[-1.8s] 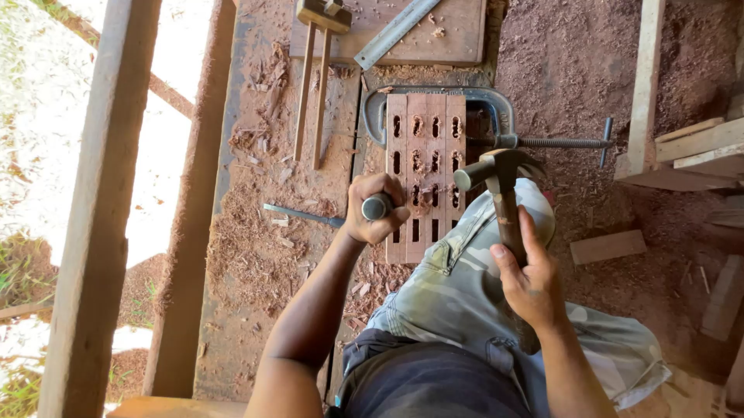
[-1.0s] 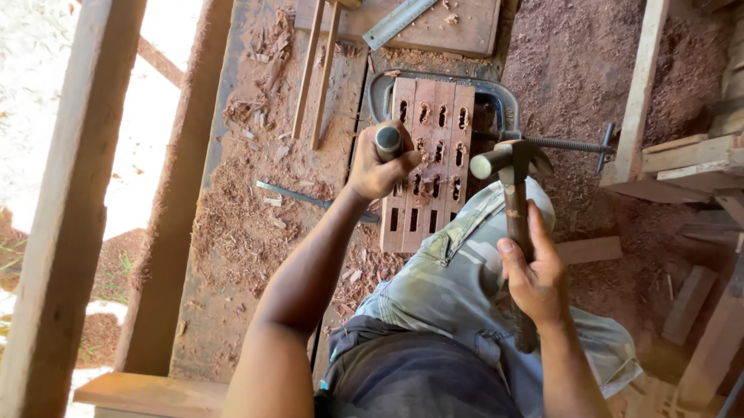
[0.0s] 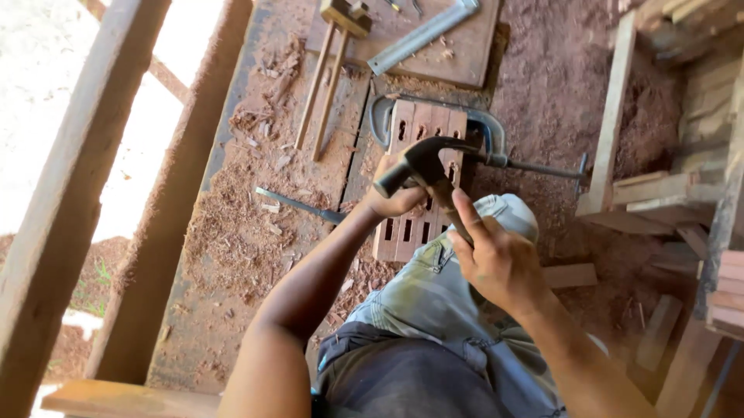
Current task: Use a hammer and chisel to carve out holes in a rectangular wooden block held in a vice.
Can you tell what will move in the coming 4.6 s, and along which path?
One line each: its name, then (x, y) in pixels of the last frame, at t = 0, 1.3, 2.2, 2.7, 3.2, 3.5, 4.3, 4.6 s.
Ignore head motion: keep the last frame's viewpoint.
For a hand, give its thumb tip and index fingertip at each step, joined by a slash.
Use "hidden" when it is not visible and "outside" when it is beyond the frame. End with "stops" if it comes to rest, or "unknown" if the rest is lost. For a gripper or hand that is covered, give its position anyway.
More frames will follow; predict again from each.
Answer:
claw hammer: (446, 200) (509, 202) (649, 204) (486, 194) (496, 193) (528, 183) (506, 212) (515, 219)
wide chisel with dark handle: hidden (403, 126) (413, 150) (359, 159) (395, 155) (412, 164) (374, 141) (327, 141)
left hand: (429, 176)/(429, 187) (434, 135)/(419, 135) (433, 159)/(421, 159) (393, 161)/(383, 166) (422, 160)/(408, 162) (431, 172)/(416, 170) (412, 143)/(393, 143) (360, 146)/(366, 133)
right hand: (455, 234)/(457, 193) (497, 233)/(520, 196) (618, 176)/(599, 193) (483, 225)/(498, 185) (486, 230)/(508, 192) (516, 222)/(549, 183) (496, 244)/(515, 207) (501, 253)/(521, 215)

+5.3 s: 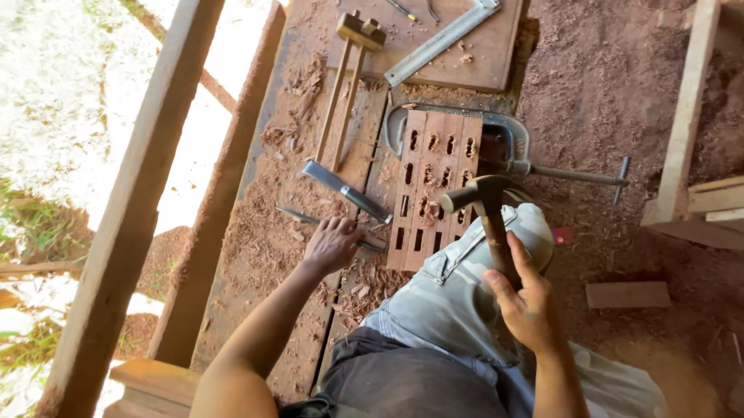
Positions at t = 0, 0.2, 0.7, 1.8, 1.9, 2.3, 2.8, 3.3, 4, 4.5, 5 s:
claw hammer: (496, 236) (504, 236) (485, 227) (622, 164) (640, 215) (495, 176) (513, 191) (512, 201) (517, 202) (513, 206) (513, 209)
narrow chisel with wooden handle: (335, 230) (329, 212) (399, 128) (389, 173) (391, 171) (392, 184) (403, 124) (391, 271) (368, 148) (380, 161) (380, 157)
left hand: (359, 242)/(362, 227) (350, 203)/(345, 209) (406, 136)/(408, 113) (405, 165)/(390, 176) (406, 168)/(391, 178) (402, 178)/(395, 179) (427, 127)/(411, 142) (417, 316)/(405, 309) (394, 143)/(391, 119) (419, 147)/(405, 156) (419, 142)/(402, 159)
right hand: (491, 278)/(510, 235) (497, 278)/(517, 235) (474, 266)/(494, 225) (578, 217)/(601, 181) (657, 209)/(640, 216) (489, 234)/(510, 168) (507, 240)/(523, 195) (499, 227)/(515, 188) (504, 231)/(525, 196) (498, 239)/(521, 203) (499, 241)/(521, 207)

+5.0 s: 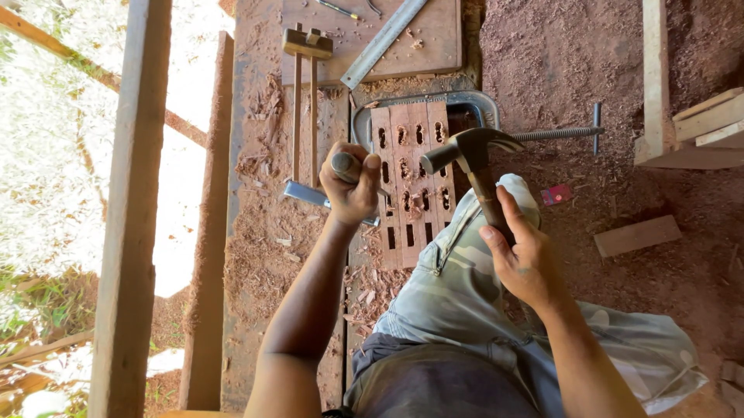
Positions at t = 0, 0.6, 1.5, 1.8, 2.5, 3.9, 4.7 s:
claw hammer: (489, 195) (507, 195) (529, 180) (454, 202) (482, 195) (477, 201) (485, 200)
narrow chisel with wooden handle: (350, 170) (375, 180) (379, 172) (384, 256) (367, 125) (349, 174) (383, 183)
left hand: (376, 154)/(365, 173) (397, 171)/(384, 175) (400, 165)/(386, 169) (412, 252)/(399, 250) (355, 77)/(366, 83) (379, 174)/(373, 162) (407, 182)/(397, 187)
right hand: (483, 231)/(496, 192) (501, 235)/(523, 188) (494, 240)/(517, 202) (458, 236)/(462, 194) (475, 227)/(491, 186) (471, 233)/(485, 193) (485, 234)/(500, 193)

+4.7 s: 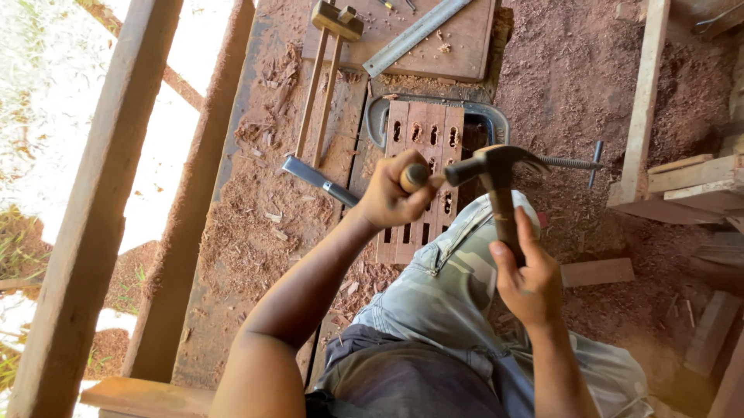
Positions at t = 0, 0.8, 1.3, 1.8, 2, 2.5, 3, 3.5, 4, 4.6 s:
claw hammer: (503, 215) (682, 245) (519, 196) (516, 201) (520, 204) (519, 202) (518, 196) (513, 204) stops
narrow chisel with wooden handle: (413, 179) (409, 180) (397, 131) (404, 266) (404, 189) (374, 150) (410, 154) (401, 123) (372, 89) (393, 133)
left hand: (438, 182)/(425, 185) (430, 175)/(411, 185) (424, 108)/(415, 119) (430, 299)/(431, 284) (426, 236)/(428, 224) (405, 144)/(392, 136) (435, 146)/(420, 132) (419, 76)/(415, 86) (396, 90)/(384, 89) (425, 131)/(414, 130)
right hand: (497, 247)/(519, 211) (665, 245)/(646, 251) (516, 227)/(530, 181) (510, 226)/(525, 188) (516, 230)/(532, 192) (515, 226)/(529, 191) (513, 227)/(529, 192) (505, 239)/(525, 197) (503, 240)/(521, 201) (499, 238)/(519, 199)

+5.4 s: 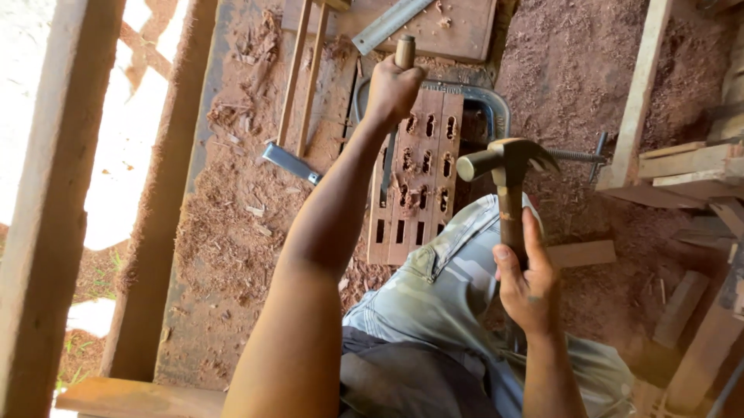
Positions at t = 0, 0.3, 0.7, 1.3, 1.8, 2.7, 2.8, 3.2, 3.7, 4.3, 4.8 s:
claw hammer: (510, 211) (501, 220) (501, 223) (501, 223) (611, 280) (515, 227) (513, 226) (512, 230) (509, 236) stops
narrow chisel with wooden handle: (395, 110) (391, 117) (369, 148) (377, 185) (405, 210) (390, 191) (373, 173) (381, 159) (386, 133) (422, 186) (426, 197)
left hand: (426, 75)/(421, 76) (408, 85)/(411, 105) (401, 150)/(390, 149) (412, 186)/(397, 193) (433, 213)/(412, 218) (430, 179)/(411, 177) (420, 158)/(401, 170) (421, 155)/(408, 162) (431, 124)/(411, 139) (460, 188)/(436, 197) (462, 196)/(439, 204)
right hand: (498, 253)/(522, 213) (491, 254)/(515, 215) (492, 256)/(516, 218) (489, 259)/(514, 221) (557, 299)/(607, 266) (505, 258)/(523, 220) (502, 260)/(521, 224) (503, 264)/(522, 228) (501, 267)/(521, 231) (498, 266)/(520, 229) (493, 267)/(517, 228)

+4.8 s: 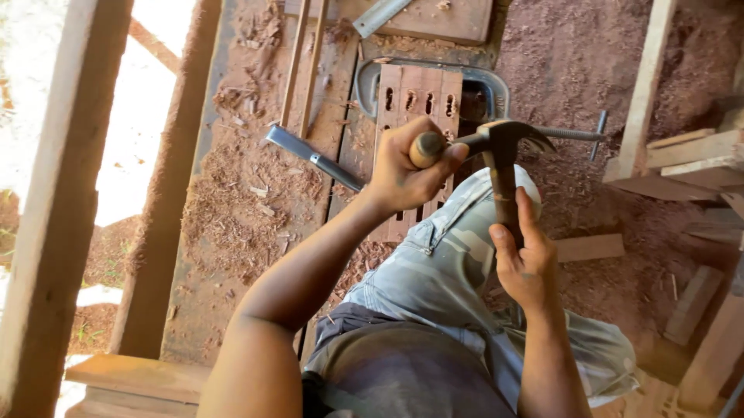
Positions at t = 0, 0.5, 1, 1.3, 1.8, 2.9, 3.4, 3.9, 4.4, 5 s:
claw hammer: (506, 197) (506, 198) (507, 198) (508, 198) (512, 197) (511, 198) (510, 196) (511, 199) outside outside
narrow chisel with wooden handle: (424, 150) (432, 153) (427, 148) (433, 151) (444, 167) (444, 171) (428, 161) (380, 166) (420, 166) (423, 171)
left hand: (461, 147)/(438, 157) (464, 148)/(444, 157) (461, 143)/(440, 155) (465, 149)/(443, 158) (474, 175)/(453, 174) (473, 178)/(455, 176) (457, 168)/(440, 169) (416, 164)/(402, 170) (446, 172)/(430, 174) (444, 192)/(440, 191)
right hand: (492, 229)/(515, 189) (497, 228)/(519, 191) (498, 229)/(521, 190) (498, 229)/(522, 190) (502, 229)/(526, 189) (502, 229)/(527, 189) (500, 229)/(526, 189) (494, 233)/(529, 191) outside outside

